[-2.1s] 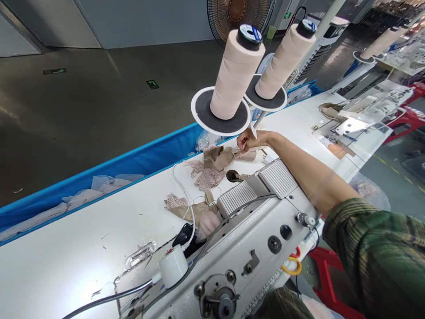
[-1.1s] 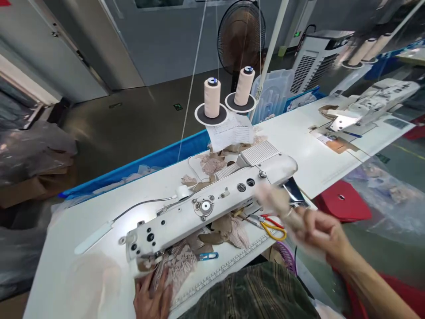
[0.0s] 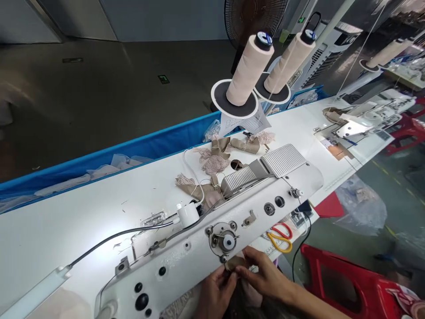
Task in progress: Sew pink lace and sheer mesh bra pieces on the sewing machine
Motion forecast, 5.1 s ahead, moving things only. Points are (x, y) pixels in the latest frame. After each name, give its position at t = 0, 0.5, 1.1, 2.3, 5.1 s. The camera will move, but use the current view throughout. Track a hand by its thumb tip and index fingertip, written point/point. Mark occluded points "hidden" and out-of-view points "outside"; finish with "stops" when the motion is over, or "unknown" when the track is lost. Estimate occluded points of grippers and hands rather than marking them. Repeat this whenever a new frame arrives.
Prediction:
pink fabric bundle tied in tan paper: (236, 264) (247, 273) (248, 280) (242, 268) hidden
left hand: (240, 274)/(241, 267) (242, 270)/(237, 259) (242, 273)/(233, 255) (244, 290)/(235, 269) unknown
right hand: (237, 272)/(241, 270) (245, 266)/(244, 261) (253, 259)/(248, 261) (246, 266)/(248, 259) (277, 305)/(273, 307)

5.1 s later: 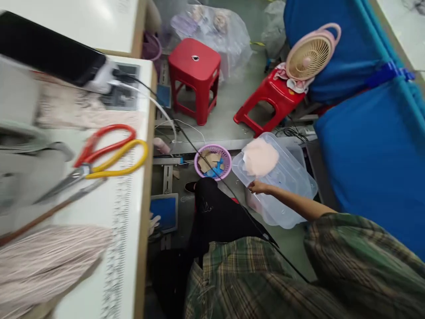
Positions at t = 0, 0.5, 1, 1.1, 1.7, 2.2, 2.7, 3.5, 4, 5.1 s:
clear plastic bin lid: (276, 180) (281, 179) (279, 183) (281, 183) (257, 162) (239, 145) (213, 144) (216, 151) (214, 149) (210, 145)
stack of round pink mesh pieces: (260, 157) (264, 157) (263, 159) (263, 159) (234, 147) (209, 137) (184, 148) (193, 156) (194, 155) (195, 153)
right hand: (246, 183)/(246, 186) (261, 197)/(255, 201) (259, 194)/(255, 194) (259, 195)/(255, 194) unknown

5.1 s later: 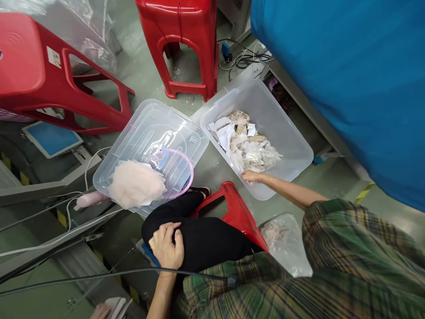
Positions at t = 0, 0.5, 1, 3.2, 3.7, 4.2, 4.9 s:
translucent plastic storage bin: (257, 137) (258, 140) (259, 142) (268, 166) stops
left hand: (176, 231)/(180, 227) (176, 228)/(179, 224) (175, 227)/(179, 222) (178, 223)/(180, 221) (177, 224)/(179, 220) (177, 223)/(179, 219) (187, 234)/(166, 221)
right hand: (237, 175)/(239, 174) (233, 157)/(235, 156) (224, 150)/(227, 148) (223, 167)/(221, 160) unknown

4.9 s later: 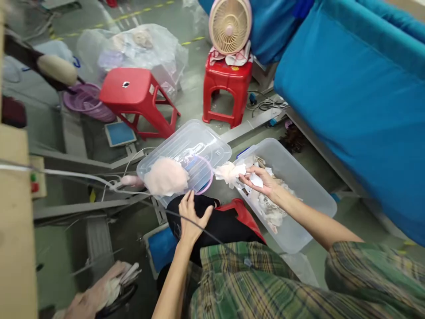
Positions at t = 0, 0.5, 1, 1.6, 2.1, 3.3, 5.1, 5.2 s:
small sheer mesh bundle with white label: (228, 173) (208, 222) (207, 225) (202, 224) (201, 222) (169, 219) outside outside
crumpled white paper strip: (251, 178) (198, 192) (209, 191) (200, 192) (200, 188) (170, 190) outside outside
long black cable: hidden (151, 216) (151, 216) (151, 216) (151, 216) (151, 216) outside outside
left hand: (208, 206)/(196, 192) (203, 225)/(205, 212) (209, 228)/(207, 214) (203, 228)/(202, 213) (200, 229)/(196, 217) (150, 280)/(148, 263) outside outside
right hand: (246, 174)/(252, 171) (212, 193)/(208, 191) (205, 198)/(206, 201) (198, 192)/(200, 195) (198, 194)/(200, 196) (171, 211)/(154, 197) outside unknown

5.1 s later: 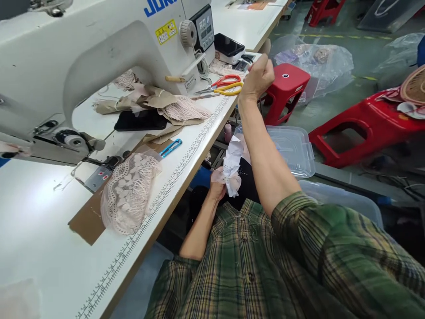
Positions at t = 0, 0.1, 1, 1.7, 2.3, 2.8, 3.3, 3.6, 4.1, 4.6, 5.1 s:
small sheer mesh bundle with white label: (224, 179) (224, 179) (235, 180) (235, 183) (237, 189) (228, 216) (236, 213) (230, 213) (225, 205) (224, 201) (226, 198)
crumpled white paper strip: (233, 157) (232, 160) (244, 161) (245, 164) (239, 167) (244, 168) (235, 179) (228, 184) (222, 188) (223, 182) (219, 181)
long black cable: (251, 63) (253, 74) (273, 166) stops
left hand: (232, 173)/(228, 170) (231, 173)/(228, 171) (232, 171)/(233, 169) (232, 172)/(231, 174) (231, 184)/(231, 187) (218, 211)/(220, 217) (243, 220)/(238, 215) (228, 203)/(226, 191) (224, 194)/(218, 184) (220, 191)/(215, 185) (213, 188)/(211, 184)

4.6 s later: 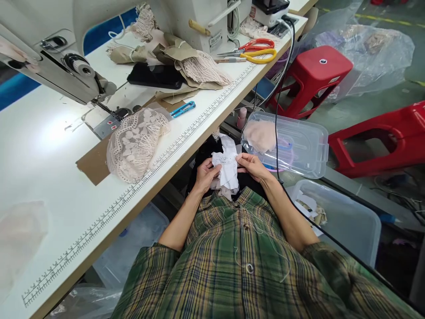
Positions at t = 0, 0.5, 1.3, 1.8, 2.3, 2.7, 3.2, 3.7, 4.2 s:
small sheer mesh bundle with white label: (225, 177) (227, 176) (226, 176) (227, 179) (232, 184) (233, 184) (233, 187) (231, 188) (224, 175)
crumpled white paper strip: (228, 159) (224, 158) (221, 158) (236, 153) (230, 157) (233, 158) (235, 158) (233, 158) (248, 152)
left hand: (223, 167)/(219, 161) (217, 163)/(215, 160) (219, 154)/(218, 152) (213, 163)/(219, 164) (237, 173)/(232, 167) (243, 172)/(237, 157) (243, 179)/(241, 172) (239, 175)/(235, 167) (221, 167)/(217, 159)
right hand: (236, 160)/(236, 164) (238, 156)/(240, 156) (226, 160)/(222, 163) (236, 157)/(241, 162) (233, 154)/(231, 154) (233, 156)/(231, 155) (236, 157)/(234, 155) (236, 156)/(234, 155) (249, 154)/(253, 147)

